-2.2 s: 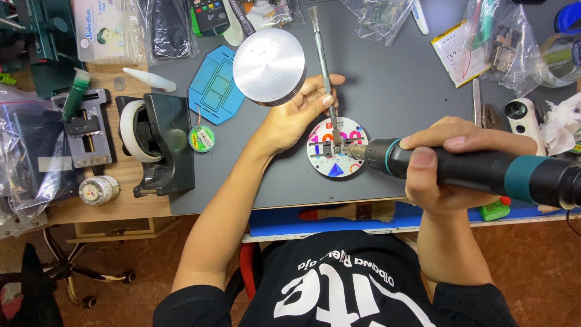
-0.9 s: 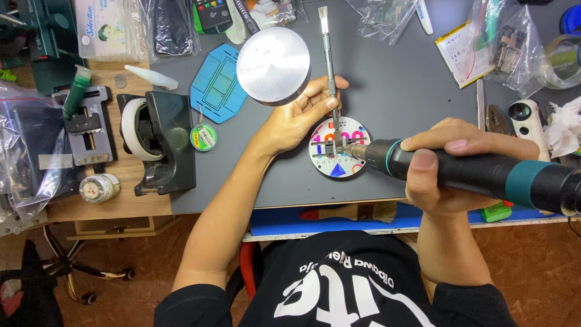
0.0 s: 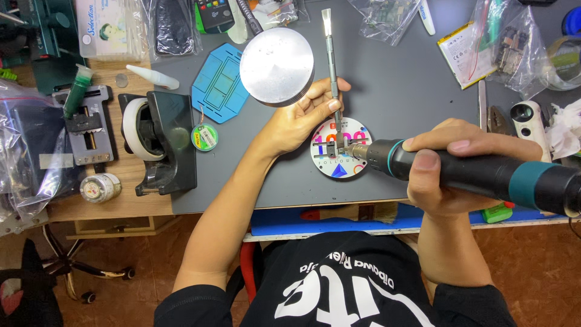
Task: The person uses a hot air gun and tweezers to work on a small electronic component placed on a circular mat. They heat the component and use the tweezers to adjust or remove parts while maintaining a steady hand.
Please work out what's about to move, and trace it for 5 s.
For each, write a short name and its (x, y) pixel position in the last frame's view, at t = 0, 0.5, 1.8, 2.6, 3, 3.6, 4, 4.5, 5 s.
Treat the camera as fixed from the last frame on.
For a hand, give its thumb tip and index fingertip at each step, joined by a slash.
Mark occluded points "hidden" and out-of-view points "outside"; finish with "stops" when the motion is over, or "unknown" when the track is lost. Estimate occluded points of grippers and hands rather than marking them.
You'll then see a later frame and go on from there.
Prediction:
black and teal hot air gun: (474, 174) (475, 174) (488, 196) (488, 198) (494, 208) (473, 215) (470, 213) (466, 209) (464, 207)
metal blade tool with brush end: (333, 80) (336, 82) (315, 71) (323, 79) (326, 81) (330, 82) stops
left hand: (336, 104)/(348, 88) (337, 107)/(349, 93) (319, 81)/(328, 59) (332, 110)/(342, 81) (334, 111)/(344, 87) (335, 110)/(346, 89) (337, 110)/(348, 90) stops
right hand: (428, 144)/(468, 144) (429, 145)/(469, 144) (457, 179)/(482, 171) (453, 166)/(497, 169) (483, 184)/(526, 189) (428, 181)/(475, 184) (426, 180)/(470, 182) (424, 177)/(463, 179) (424, 176)/(462, 177)

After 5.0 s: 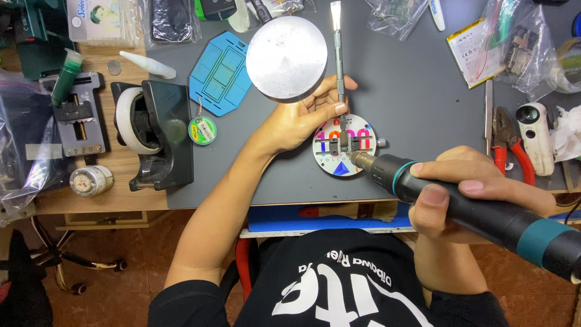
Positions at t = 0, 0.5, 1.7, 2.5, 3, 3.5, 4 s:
black and teal hot air gun: (476, 213) (477, 213) (482, 216) (479, 214) (479, 215) (487, 212) (495, 207)
right hand: (434, 179)/(475, 182) (435, 179)/(473, 180) (441, 181)/(486, 186) (435, 183)/(478, 184) (436, 182)/(479, 185) (457, 181)/(503, 187) (459, 172)/(510, 180)

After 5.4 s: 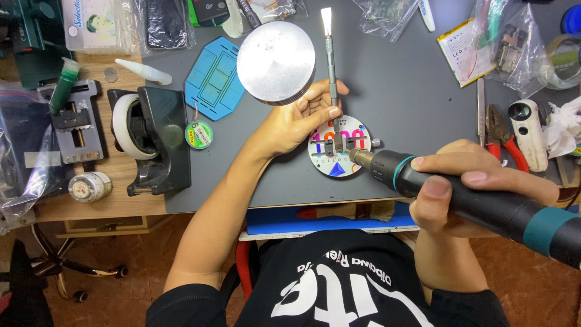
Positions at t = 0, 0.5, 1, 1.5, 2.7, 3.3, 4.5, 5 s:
black and teal hot air gun: (477, 202) (476, 202) (475, 201) (474, 202) (465, 192) (468, 195) (533, 203) (524, 216)
metal blade tool with brush end: (332, 79) (331, 78) (332, 79) (331, 79) (330, 76) (331, 80) (266, 134) (319, 234)
left hand: (336, 110)/(346, 93) (336, 108)/(347, 91) (337, 111)/(348, 96) (337, 109)/(347, 93) (336, 109)/(345, 93) (337, 112)/(346, 95) (289, 133)/(279, 127) (323, 208)/(335, 196)
right hand: (439, 170)/(486, 176) (438, 170)/(487, 176) (438, 170)/(485, 174) (434, 171)/(484, 177) (423, 158)/(466, 162) (429, 160)/(471, 166) outside/(544, 205) (552, 206)/(574, 208)

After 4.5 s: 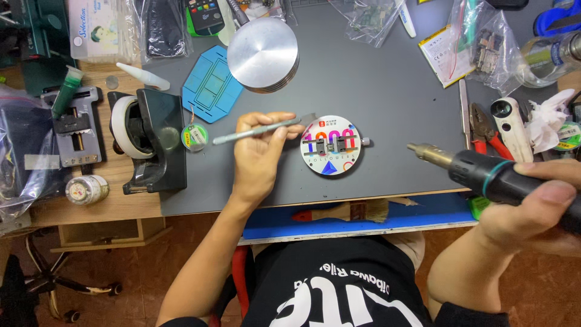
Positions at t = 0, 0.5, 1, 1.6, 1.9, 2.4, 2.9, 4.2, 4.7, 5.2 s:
black and teal hot air gun: (517, 186) (509, 199) (498, 202) (490, 205) (480, 204) (471, 196) (461, 183) (454, 176) stops
metal blade tool with brush end: (259, 131) (313, 228) (305, 234) (313, 212) (328, 214) (336, 212) stops
left hand: (281, 130)/(272, 124) (316, 203)/(327, 190) (317, 206)/(325, 194) (318, 210)/(325, 204) (329, 202)/(343, 188) (332, 191)/(350, 183) stops
right hand: (562, 185)/(528, 189) (534, 187)/(555, 188) (502, 183)/(512, 185) (491, 179)/(513, 191) (475, 175)/(506, 186) (445, 170)/(483, 172) (420, 159)/(466, 156) (419, 150)/(460, 150) stops

